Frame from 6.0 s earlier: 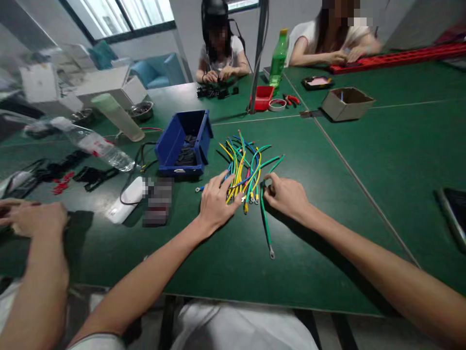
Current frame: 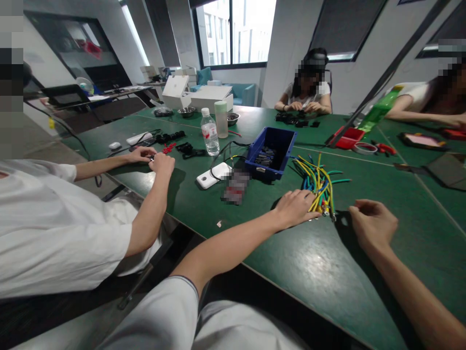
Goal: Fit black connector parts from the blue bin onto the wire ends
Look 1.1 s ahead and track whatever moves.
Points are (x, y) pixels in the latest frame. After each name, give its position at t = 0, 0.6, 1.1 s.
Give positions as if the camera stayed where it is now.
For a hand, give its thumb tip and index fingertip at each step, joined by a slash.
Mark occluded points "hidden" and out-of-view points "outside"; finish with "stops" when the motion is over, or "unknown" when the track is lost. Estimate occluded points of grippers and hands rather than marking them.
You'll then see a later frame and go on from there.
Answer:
right hand: (352, 207)/(356, 204) (340, 207)/(337, 204) (354, 205)/(346, 202)

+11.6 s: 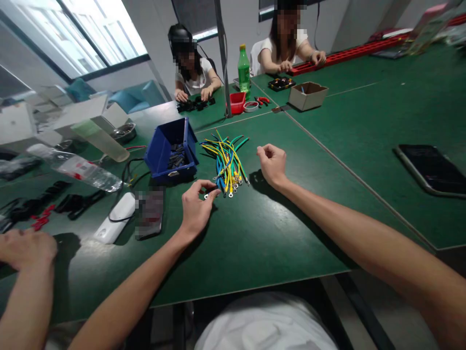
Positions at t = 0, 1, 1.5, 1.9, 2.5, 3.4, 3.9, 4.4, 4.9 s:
blue wire with ring terminal: (221, 182) (215, 180) (215, 180) (215, 180) (215, 180) (203, 177) (199, 175) (201, 183) (198, 183)
small black connector part: (205, 189) (196, 192) (197, 192) hidden hidden (188, 189) (181, 188) (183, 191) (183, 194)
left hand: (216, 191)/(214, 189) (201, 192)/(201, 188) (198, 190)/(202, 193) (199, 190)/(202, 189) (208, 195)/(206, 194) (191, 187)/(195, 184) (185, 182)/(191, 181) (188, 186)/(193, 187) (185, 190)/(191, 194)

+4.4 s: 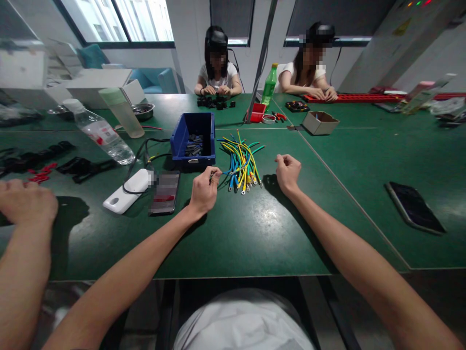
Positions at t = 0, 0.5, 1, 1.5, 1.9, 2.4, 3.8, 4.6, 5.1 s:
blue wire with ring terminal: (229, 173) (227, 172) (222, 171) (218, 165) (224, 164) (234, 181) (258, 173) (264, 173) (261, 170)
small black connector part: (212, 176) (213, 179) (200, 179) hidden hidden hidden hidden hidden hidden
left hand: (220, 173)/(220, 176) (218, 176)/(218, 181) (206, 175)/(208, 183) (203, 175)/(208, 182) (206, 179)/(213, 181) (215, 189)/(223, 190) (238, 187)/(234, 180) (247, 196)/(240, 178) (242, 187)/(237, 172)
right hand: (279, 156)/(276, 163) (283, 153)/(277, 162) (283, 154)/(276, 163) (276, 157)/(271, 166) (252, 173)/(250, 183) (240, 179)/(229, 184) (258, 167)/(256, 175) (258, 172)/(255, 179) (255, 165)/(253, 172)

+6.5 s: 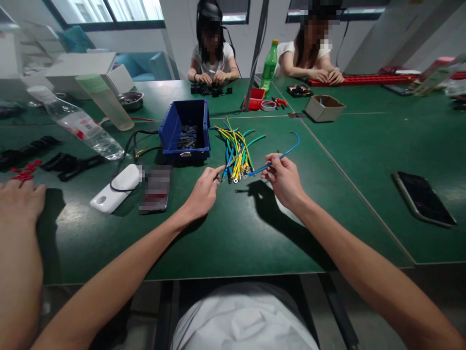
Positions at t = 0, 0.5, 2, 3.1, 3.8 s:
blue wire with ring terminal: (280, 157) (281, 158) (267, 166) (274, 161) (270, 164)
right hand: (272, 154)/(268, 159) (271, 155)/(268, 156) (257, 165)/(259, 162) (258, 164)/(263, 165) (257, 166)/(264, 166)

